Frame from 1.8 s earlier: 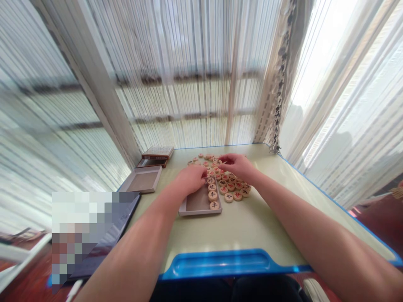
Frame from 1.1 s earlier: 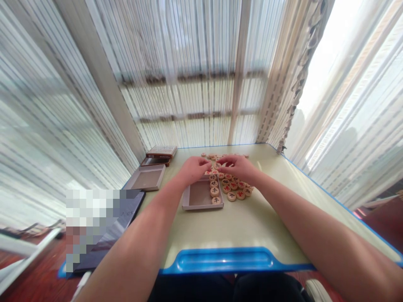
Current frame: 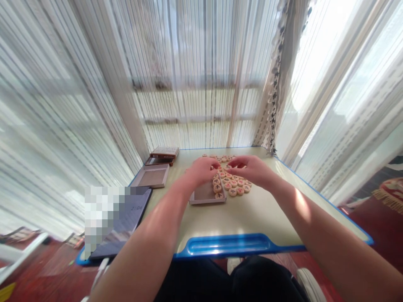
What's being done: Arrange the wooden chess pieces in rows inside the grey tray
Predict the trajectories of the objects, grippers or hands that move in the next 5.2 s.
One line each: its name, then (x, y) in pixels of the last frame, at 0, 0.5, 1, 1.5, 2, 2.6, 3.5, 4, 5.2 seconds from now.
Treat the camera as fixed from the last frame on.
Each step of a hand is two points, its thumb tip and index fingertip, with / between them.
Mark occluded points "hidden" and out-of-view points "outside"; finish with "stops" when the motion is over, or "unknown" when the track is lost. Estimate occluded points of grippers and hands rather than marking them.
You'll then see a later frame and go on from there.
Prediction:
round wooden chess piece with black character: (224, 166) (228, 168) (221, 181) (218, 192) stops
left hand: (218, 171)/(222, 170) (230, 174)/(229, 172) (223, 185)/(222, 177) (210, 192)/(215, 188) (215, 198)/(217, 195) (214, 198)/(217, 195) (213, 196)/(216, 196) (211, 153)/(213, 151) (229, 161)/(227, 165)
right hand: (227, 171)/(228, 168) (231, 172)/(228, 167) (222, 185)/(220, 179) (221, 197)/(220, 191) (220, 198)/(219, 193) (222, 198)/(220, 194) (223, 198)/(221, 194) (233, 158)/(229, 154) (232, 162)/(233, 162)

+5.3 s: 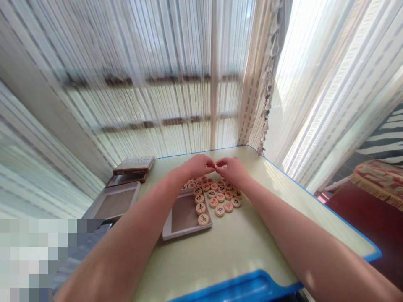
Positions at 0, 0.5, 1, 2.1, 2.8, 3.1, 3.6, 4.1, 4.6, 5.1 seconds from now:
left hand: (214, 169)/(214, 172) (214, 165)/(211, 167) (216, 167)/(211, 172) (206, 170)/(210, 171) (205, 174)/(207, 173) (207, 174)/(207, 173) (210, 174)/(214, 169) (211, 173)/(215, 172) (207, 171)/(206, 168) (211, 176)/(206, 176)

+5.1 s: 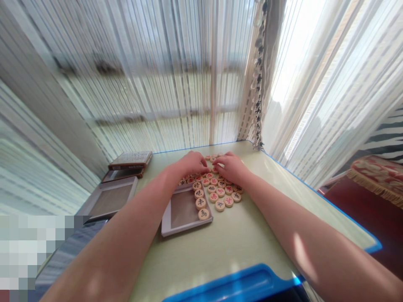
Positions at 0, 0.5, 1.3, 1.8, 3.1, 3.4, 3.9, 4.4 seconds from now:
left hand: (210, 171)/(205, 171) (207, 169)/(206, 167) (207, 169)/(208, 169) (194, 162)/(202, 149) (214, 160)/(213, 159) stops

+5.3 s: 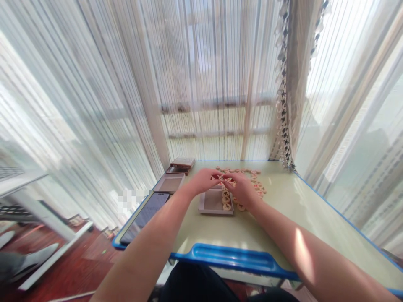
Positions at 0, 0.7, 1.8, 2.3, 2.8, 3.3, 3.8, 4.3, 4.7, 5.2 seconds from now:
round wooden chess piece with black character: (222, 181) (212, 186) (215, 188) (216, 188) (216, 189) (216, 189) (216, 189) (217, 188) (219, 194) (219, 194)
left hand: (223, 181)/(226, 179) (217, 190)/(218, 190) (218, 191)/(217, 192) (216, 190)/(216, 192) (219, 191)/(216, 192) (218, 192)/(215, 193) (219, 191)/(215, 192) (218, 192)/(215, 192) (216, 187)/(216, 187) (210, 182)/(215, 184)
right hand: (224, 180)/(222, 177) (226, 181)/(223, 180) (225, 179)/(228, 189) (226, 180)/(228, 189) (228, 179)/(232, 188) (228, 180)/(231, 188) (228, 180)/(231, 187) (228, 181)/(230, 187) (235, 176)/(236, 181) (241, 177)/(239, 178)

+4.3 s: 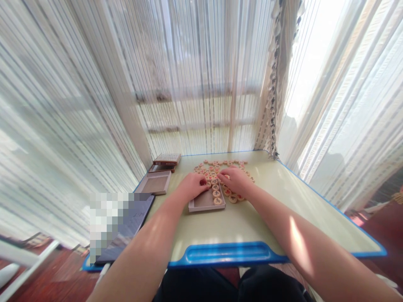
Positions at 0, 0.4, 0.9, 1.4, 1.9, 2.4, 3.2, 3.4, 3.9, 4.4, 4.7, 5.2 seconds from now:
left hand: (209, 187)/(205, 187) (206, 182)/(206, 182) (199, 177)/(204, 178) (203, 180)/(207, 183) (207, 181)/(211, 185) unknown
right hand: (218, 174)/(220, 180) (225, 168)/(225, 173) (230, 169)/(228, 170) (233, 166)/(230, 164) (246, 172)/(244, 172) (241, 169)/(241, 165) (216, 177)/(212, 178) (218, 175)/(215, 173) (224, 174)/(222, 175) (229, 175)/(227, 174) (228, 176)/(228, 175) (226, 178)/(229, 178)

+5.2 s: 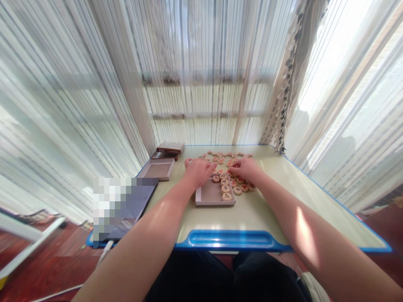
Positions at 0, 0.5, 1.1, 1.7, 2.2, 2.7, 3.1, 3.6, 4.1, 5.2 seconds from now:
round wooden chess piece with black character: (230, 169) (223, 158) (220, 163) (222, 160) (219, 161) (216, 171) (215, 174) stops
left hand: (215, 163)/(210, 172) (219, 163)/(219, 162) (219, 166)/(223, 159) (220, 166)/(223, 157) (219, 165)/(218, 159) (218, 173)/(216, 170) (218, 178)/(217, 175) (218, 179)/(217, 175) (212, 180)/(216, 175) (211, 176)/(216, 175)
right hand: (230, 168)/(233, 169) (225, 159)/(224, 157) (223, 163)/(224, 162) (224, 161)/(225, 160) (221, 166)/(219, 159) (219, 173)/(216, 171) (218, 173)/(216, 171) (222, 167)/(220, 169) (230, 168)/(222, 169) (232, 165)/(226, 165)

